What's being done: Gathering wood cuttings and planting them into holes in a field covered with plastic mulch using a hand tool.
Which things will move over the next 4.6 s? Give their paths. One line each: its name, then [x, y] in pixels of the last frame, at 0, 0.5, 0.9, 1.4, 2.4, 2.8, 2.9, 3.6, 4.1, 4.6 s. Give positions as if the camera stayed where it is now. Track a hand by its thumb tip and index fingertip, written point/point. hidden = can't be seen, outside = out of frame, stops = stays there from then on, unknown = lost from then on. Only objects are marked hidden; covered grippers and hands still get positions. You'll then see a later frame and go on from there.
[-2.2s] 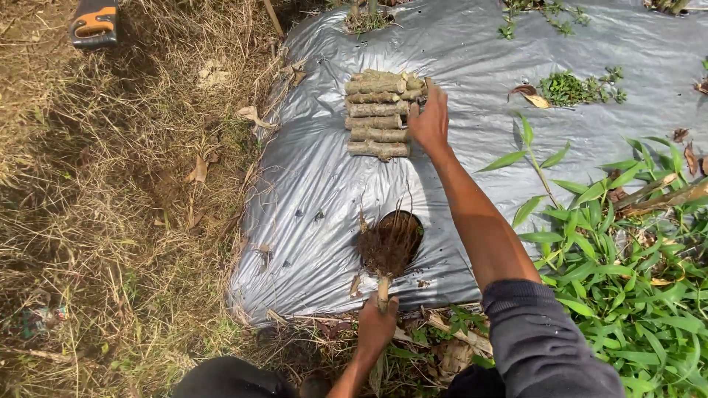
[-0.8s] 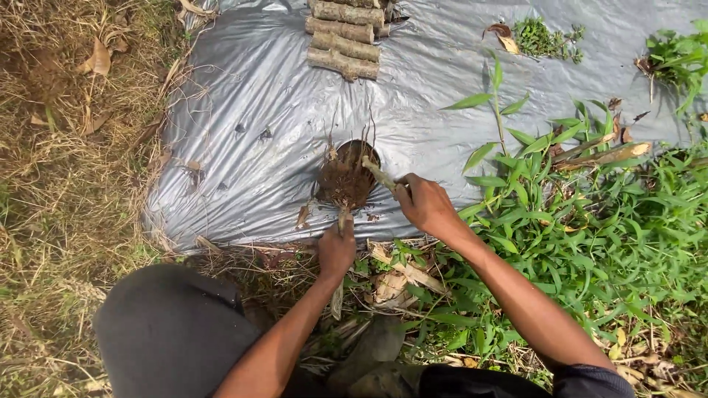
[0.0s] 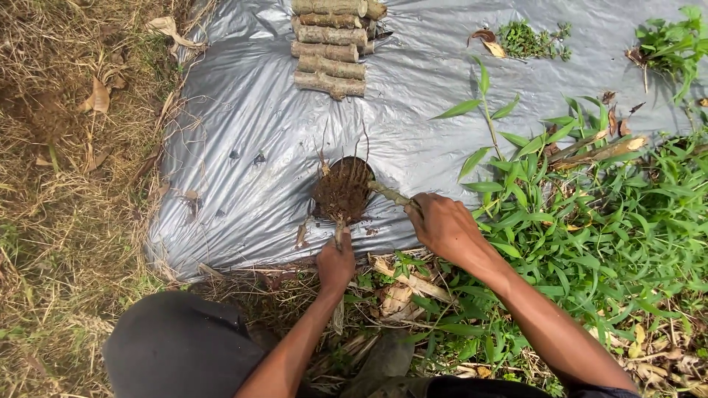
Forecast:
uprooted stalk with root ball: [341, 218] [342, 217] [350, 216] [347, 215] [359, 225] stops
short wooden stick: [396, 198] [377, 218] [377, 209] [389, 199] [371, 191] [378, 212] [376, 219] [395, 192] [375, 204] [380, 220]
left hand: [346, 236]/[350, 248] [348, 237]/[343, 244] [352, 236]/[354, 247] [350, 237]/[349, 240] [369, 243]/[356, 237] [359, 236]/[360, 239] [361, 237]/[358, 238] [360, 235]/[361, 237] [368, 237]/[353, 234] [368, 238]/[349, 232]
right hand: [409, 216]/[414, 218] [384, 232]/[394, 241] [374, 217]/[377, 221] [407, 217]/[415, 229] [369, 205]/[380, 212] [390, 232]/[401, 240] [385, 236]/[397, 243] [409, 213]/[420, 220] [383, 229]/[390, 232] [389, 237]/[401, 244]

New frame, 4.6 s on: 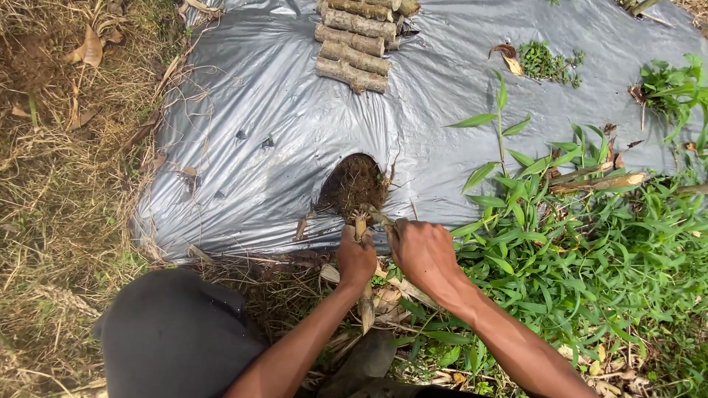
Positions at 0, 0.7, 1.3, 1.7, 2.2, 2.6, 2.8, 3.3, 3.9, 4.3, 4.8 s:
short wooden stick: [385, 222] [365, 190] [390, 217] [394, 195] [396, 212] [395, 210] [396, 208] [390, 206] [403, 224] [387, 229] [377, 216]
left hand: [371, 238]/[350, 230] [368, 239]/[359, 232] [356, 228]/[365, 241] [357, 228]/[365, 240] [349, 232]/[359, 240] [352, 232]/[360, 241] [348, 233]/[360, 241] [356, 232]/[362, 243] [374, 239]/[364, 238] [371, 239]/[363, 236] [365, 240]/[357, 229]
right hand: [393, 241]/[403, 248] [370, 208]/[377, 212] [400, 235]/[409, 245] [400, 215]/[408, 222] [404, 233]/[412, 242] [402, 228]/[410, 236] [406, 227]/[413, 239] [394, 218]/[403, 232] [412, 236]/[423, 254] [394, 241]/[401, 248] [377, 231]/[388, 240]

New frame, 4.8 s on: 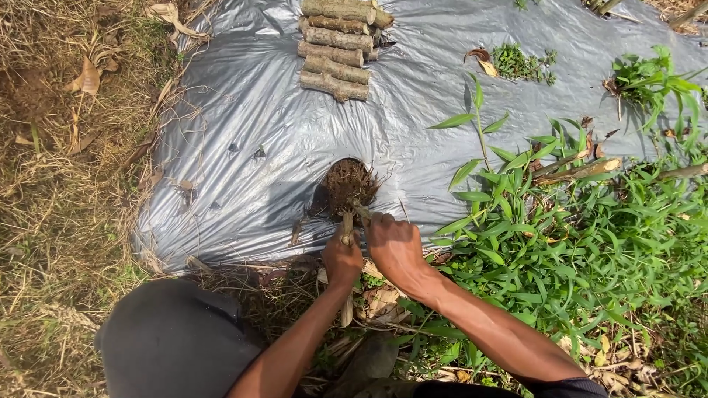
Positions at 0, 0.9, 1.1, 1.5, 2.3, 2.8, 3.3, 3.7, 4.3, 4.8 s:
short wooden stick: [366, 214] [379, 193] [390, 192] [379, 215] [366, 207] [365, 212] [368, 218] [372, 225] [366, 188] [376, 213]
left hand: [357, 240]/[349, 229] [355, 229]/[349, 225] [361, 238]/[350, 233] [356, 246]/[341, 232] [340, 234]/[346, 248] [356, 231]/[354, 240] [357, 228]/[352, 244] [356, 227]/[356, 245] [355, 236]/[362, 254] [354, 235]/[357, 251]
right hand: [367, 229]/[379, 237] [382, 209]/[392, 218] [395, 211]/[407, 222] [389, 230]/[396, 242] [367, 227]/[371, 236] [369, 230]/[375, 238] [369, 233]/[378, 239] [368, 263]/[373, 265] [365, 213]/[373, 218] [381, 228]/[391, 240]

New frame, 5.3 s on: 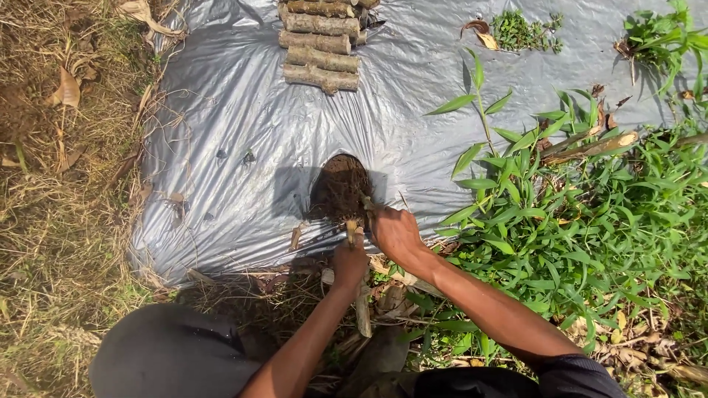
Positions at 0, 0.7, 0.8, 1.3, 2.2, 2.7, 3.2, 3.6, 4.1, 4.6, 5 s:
short wooden stick: [370, 207] [384, 211] [379, 213] [371, 219] [366, 200] [373, 206] [378, 185] [362, 187] [357, 192] [376, 175] [390, 177]
left hand: [357, 233]/[363, 245] [362, 236]/[358, 237] [362, 235]/[357, 238] [354, 234]/[357, 241] [355, 239]/[349, 235] [357, 243]/[343, 236] [357, 243]/[346, 238] [357, 245]/[347, 240] [355, 246]/[343, 239] [358, 251]/[356, 257] [344, 233]/[360, 257]
right hand: [377, 224]/[382, 230] [398, 233]/[408, 242] [394, 234]/[402, 241] [385, 237]/[395, 241] [378, 230]/[379, 228] [391, 223]/[399, 229] [383, 201]/[393, 208] [368, 202]/[374, 210] [363, 203]/[372, 205] [385, 189]/[389, 191] [402, 194]/[404, 193]

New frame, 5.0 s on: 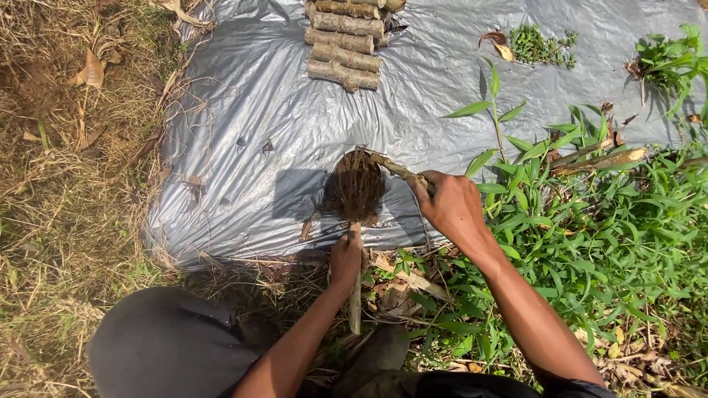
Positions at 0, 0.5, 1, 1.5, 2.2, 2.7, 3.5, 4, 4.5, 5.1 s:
uprooted stalk with root ball: [354, 221] [350, 219] [344, 217] [358, 218] [352, 208] [350, 206] [355, 212] [340, 207] [359, 207] [351, 203]
short wooden stick: [406, 175] [395, 203] [401, 180] [392, 192] [413, 176] [406, 186] [396, 196] [409, 184] [397, 189] [399, 198]
left hand: [355, 229]/[368, 254] [348, 229]/[362, 253] [342, 231]/[354, 232] [355, 230]/[366, 254] [343, 212]/[362, 237] [349, 215]/[365, 234] [363, 234]/[371, 240] [336, 206]/[357, 229] [357, 214]/[373, 234] [345, 202]/[363, 221]
right hand: [416, 192]/[418, 191] [403, 213]/[411, 227] [401, 201]/[413, 212] [400, 210]/[409, 220] [427, 197]/[437, 211] [417, 215]/[429, 226] [401, 209]/[405, 213] [424, 206]/[430, 207] [404, 206]/[413, 209] [413, 217]/[422, 223]

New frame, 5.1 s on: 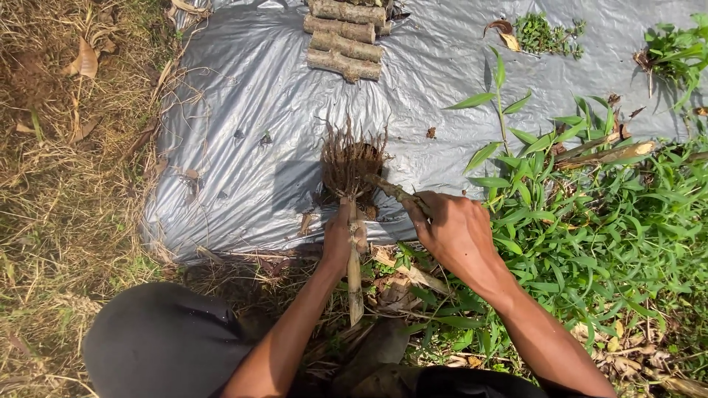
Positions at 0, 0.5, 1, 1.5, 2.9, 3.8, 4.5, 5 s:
uprooted stalk with root ball: [351, 199] [345, 204] [354, 205] [346, 201] [353, 212] [367, 208] [16, 124] [8, 248]
short wooden stick: [399, 195] [377, 206] [399, 187] [411, 186] [404, 201] [422, 181] [374, 160] [379, 158]
left hand: [344, 199]/[363, 217] [344, 210]/[360, 230] [356, 215]/[366, 231] [340, 202]/[363, 219] [360, 224]/[359, 228] [367, 236]/[357, 215] [65, 179]/[32, 145] [66, 256]/[23, 249]
right hand: [413, 214]/[423, 220] [396, 234]/[402, 230] [403, 206]/[413, 209] [424, 213]/[435, 222] [425, 216]/[433, 221] [435, 200]/[448, 215] [389, 162]/[390, 169] [389, 165]/[392, 163]

